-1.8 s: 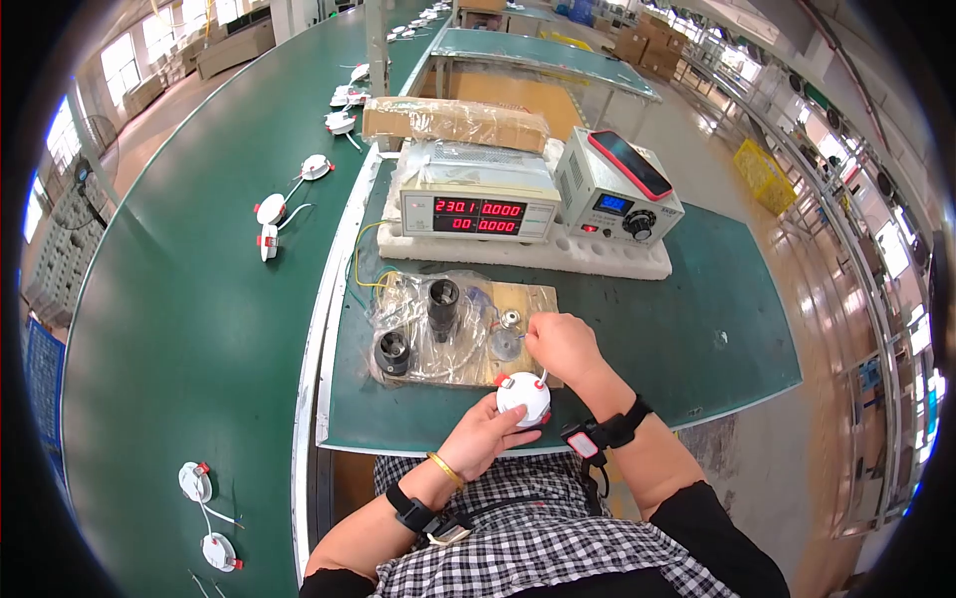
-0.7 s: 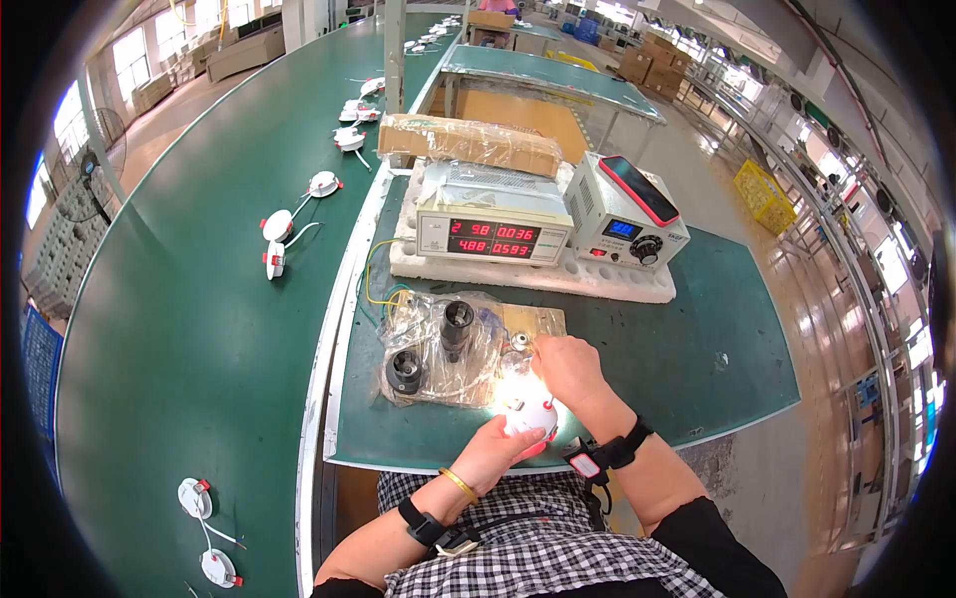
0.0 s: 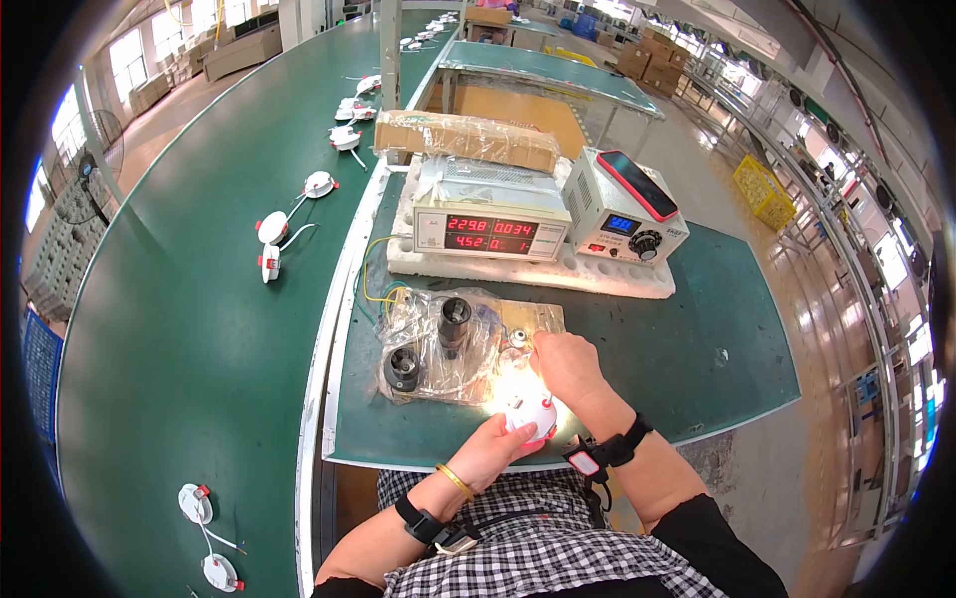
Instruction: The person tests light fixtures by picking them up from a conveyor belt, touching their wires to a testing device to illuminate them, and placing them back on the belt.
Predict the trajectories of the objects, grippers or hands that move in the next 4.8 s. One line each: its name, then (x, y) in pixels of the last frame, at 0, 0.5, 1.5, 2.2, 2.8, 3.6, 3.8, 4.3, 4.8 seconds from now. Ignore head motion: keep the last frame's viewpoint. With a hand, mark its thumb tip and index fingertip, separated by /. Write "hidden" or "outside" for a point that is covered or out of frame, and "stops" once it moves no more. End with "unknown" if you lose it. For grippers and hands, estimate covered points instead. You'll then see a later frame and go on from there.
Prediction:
white round downlight with red clips: (530, 419) (537, 417) (240, 446) (223, 483) stops
white round downlight with red clips: (270, 263) (270, 263) (270, 263) (295, 307) (575, 474) (553, 441) (553, 432) (525, 425) (522, 423)
left hand: (534, 425)/(543, 414) (519, 407)/(543, 411) (247, 429)/(247, 421) (289, 313)/(290, 316) (506, 437)/(505, 395) (541, 449)/(541, 425) (548, 445)/(542, 425) (530, 430)/(531, 418) (519, 425)/(533, 422)
right hand: (538, 355)/(543, 354) (537, 359)/(542, 357) (515, 415)/(514, 409) (500, 391)/(483, 377) (529, 402)/(511, 411) (581, 355)/(558, 351) (575, 355)/(566, 358) (534, 358)/(539, 360) (535, 356)/(541, 359)

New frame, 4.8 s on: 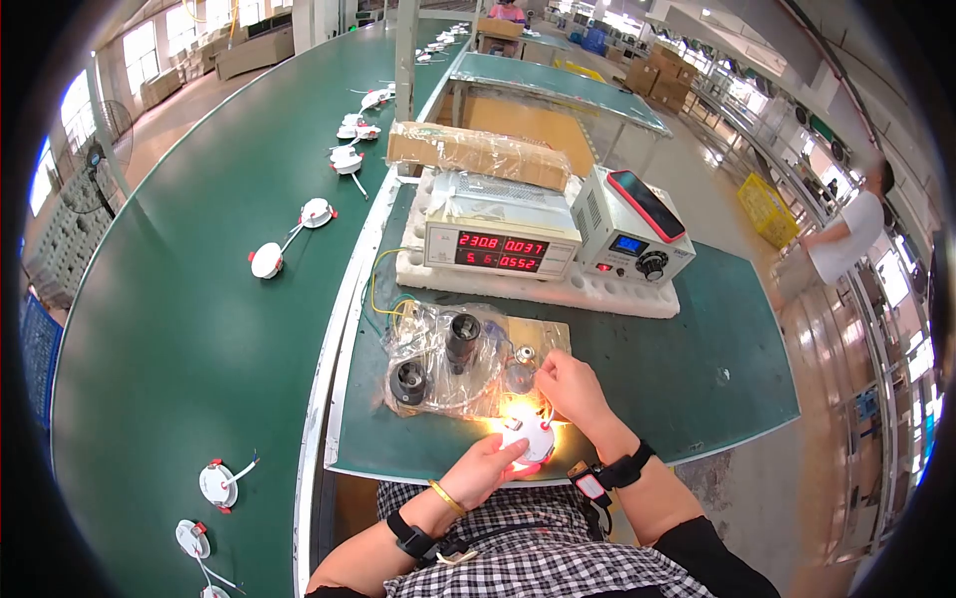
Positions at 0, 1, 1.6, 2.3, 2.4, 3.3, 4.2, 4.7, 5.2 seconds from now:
white round downlight with red clips: (527, 440) (532, 436) (533, 435) (533, 437) (533, 438) (535, 436) (554, 457) (214, 486) (214, 486)
white round downlight with red clips: (266, 260) (266, 260) (266, 260) (266, 260) (266, 260) (266, 260) (266, 260) (266, 260) (249, 293)
left hand: (523, 441)/(537, 439) (537, 456)/(538, 439) (535, 454)/(540, 439) (535, 452)/(540, 438) (536, 452)/(541, 438) (536, 455)/(540, 440) (513, 435)/(541, 437) (224, 435)/(206, 423) (258, 314)/(250, 313)
right hand: (541, 374)/(547, 377) (539, 373)/(545, 375) (538, 374)/(544, 374) (538, 375)/(543, 375) (537, 375)/(544, 374) (538, 374)/(544, 374) (540, 376)/(546, 378) (515, 422)/(511, 413) (514, 439)/(510, 431)

